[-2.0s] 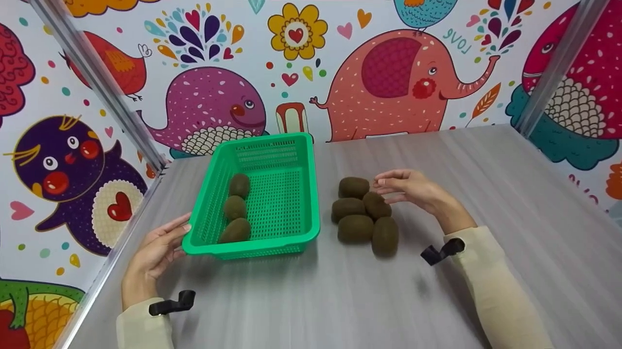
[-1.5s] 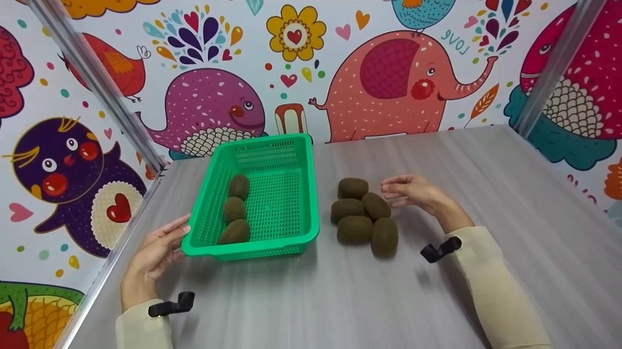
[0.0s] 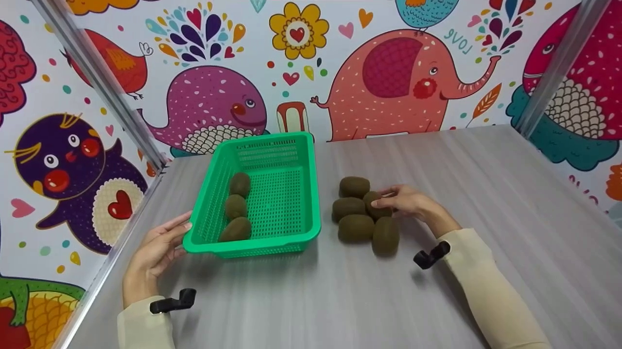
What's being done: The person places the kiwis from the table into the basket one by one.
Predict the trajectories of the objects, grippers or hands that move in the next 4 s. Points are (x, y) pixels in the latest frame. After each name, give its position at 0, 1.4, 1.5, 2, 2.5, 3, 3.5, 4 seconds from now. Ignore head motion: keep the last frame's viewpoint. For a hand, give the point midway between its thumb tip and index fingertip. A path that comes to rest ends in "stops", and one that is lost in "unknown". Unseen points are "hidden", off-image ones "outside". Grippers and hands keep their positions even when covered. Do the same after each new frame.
brown kiwi: (378, 205) (364, 185) (360, 184) (336, 178) (309, 172) (287, 166) (271, 172) (272, 183)
right hand: (374, 204) (366, 184) (362, 183) (336, 176) (306, 169) (285, 161) (270, 166) (273, 176)

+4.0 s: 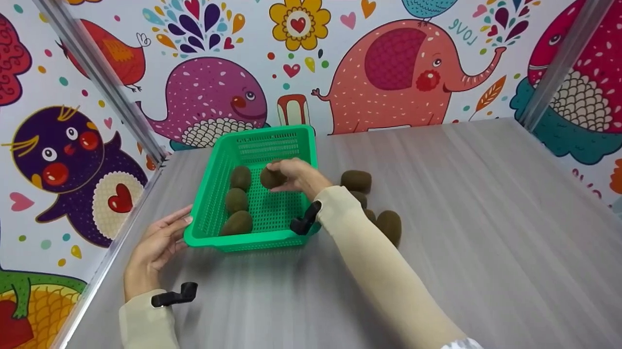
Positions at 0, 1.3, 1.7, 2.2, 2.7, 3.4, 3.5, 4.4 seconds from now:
brown kiwi: (273, 176) (262, 169) stops
right hand: (274, 170) (277, 160) (303, 162) (330, 177) (353, 192) (384, 199) (388, 199) (388, 218)

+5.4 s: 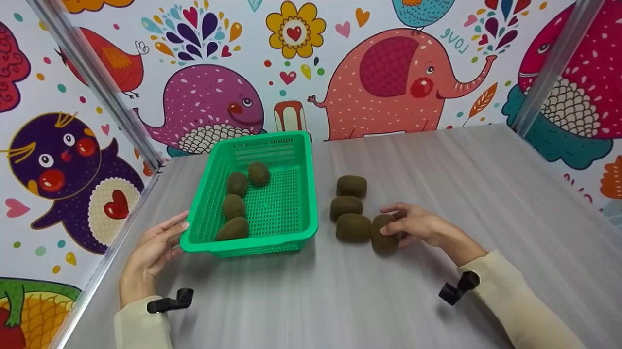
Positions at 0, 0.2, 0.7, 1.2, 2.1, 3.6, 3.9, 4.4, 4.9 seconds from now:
brown kiwi: (385, 234) (385, 231) (383, 219) (373, 207) (346, 192) (288, 170) (283, 169) (269, 174) (271, 174)
right hand: (380, 226) (381, 224) (379, 213) (371, 203) (343, 187) (286, 164) (283, 163) stops

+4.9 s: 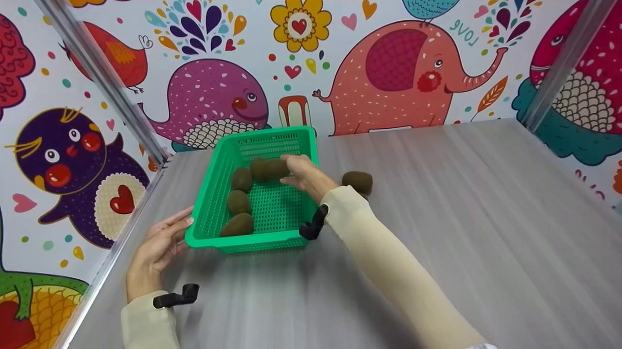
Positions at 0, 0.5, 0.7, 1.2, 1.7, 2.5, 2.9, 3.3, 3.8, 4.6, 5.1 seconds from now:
brown kiwi: (276, 170) (289, 167) (295, 165) stops
brown kiwi: (358, 182) (358, 182) (358, 182) (358, 182) (358, 182) (358, 182) (357, 182) (357, 181) (361, 179) (360, 163) (354, 157)
right hand: (285, 162) (287, 155) (294, 152) (325, 152) (346, 163) (360, 178) (357, 182) (358, 183) (360, 178) (362, 164) (354, 159)

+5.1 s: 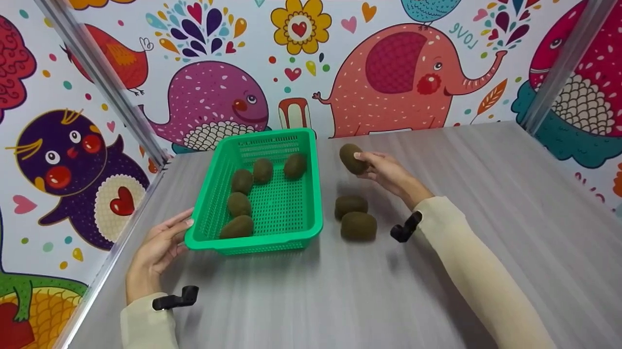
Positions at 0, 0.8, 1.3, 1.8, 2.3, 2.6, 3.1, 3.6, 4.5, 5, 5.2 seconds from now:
brown kiwi: (354, 159) (341, 154) (325, 150) (302, 146) (286, 147) (279, 151) (272, 163) (274, 180) (260, 189) stops
right hand: (354, 162) (340, 154) (325, 147) (304, 142) (286, 143) (279, 148) (273, 159) (279, 175) (281, 174) (282, 164) (287, 168)

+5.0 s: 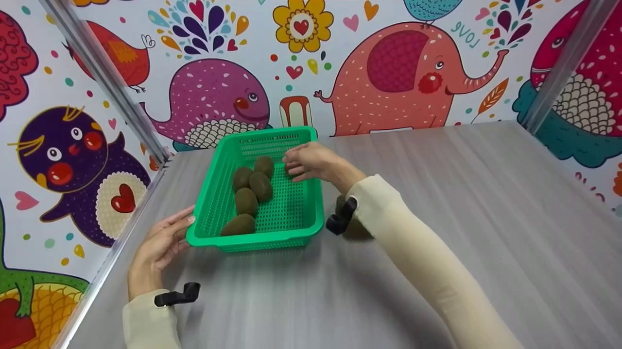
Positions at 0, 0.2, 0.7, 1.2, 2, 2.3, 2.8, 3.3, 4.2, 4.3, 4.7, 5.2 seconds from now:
brown kiwi: (342, 204) (342, 204) (342, 204) (342, 204) (342, 204) (355, 204) (354, 204) (354, 205) (359, 192) (358, 189) (357, 181) (349, 179)
right hand: (283, 162) (288, 166) (308, 175) (330, 181) (351, 192) (353, 197) (354, 200) (351, 204) (357, 194) (357, 191) (357, 182) (349, 180)

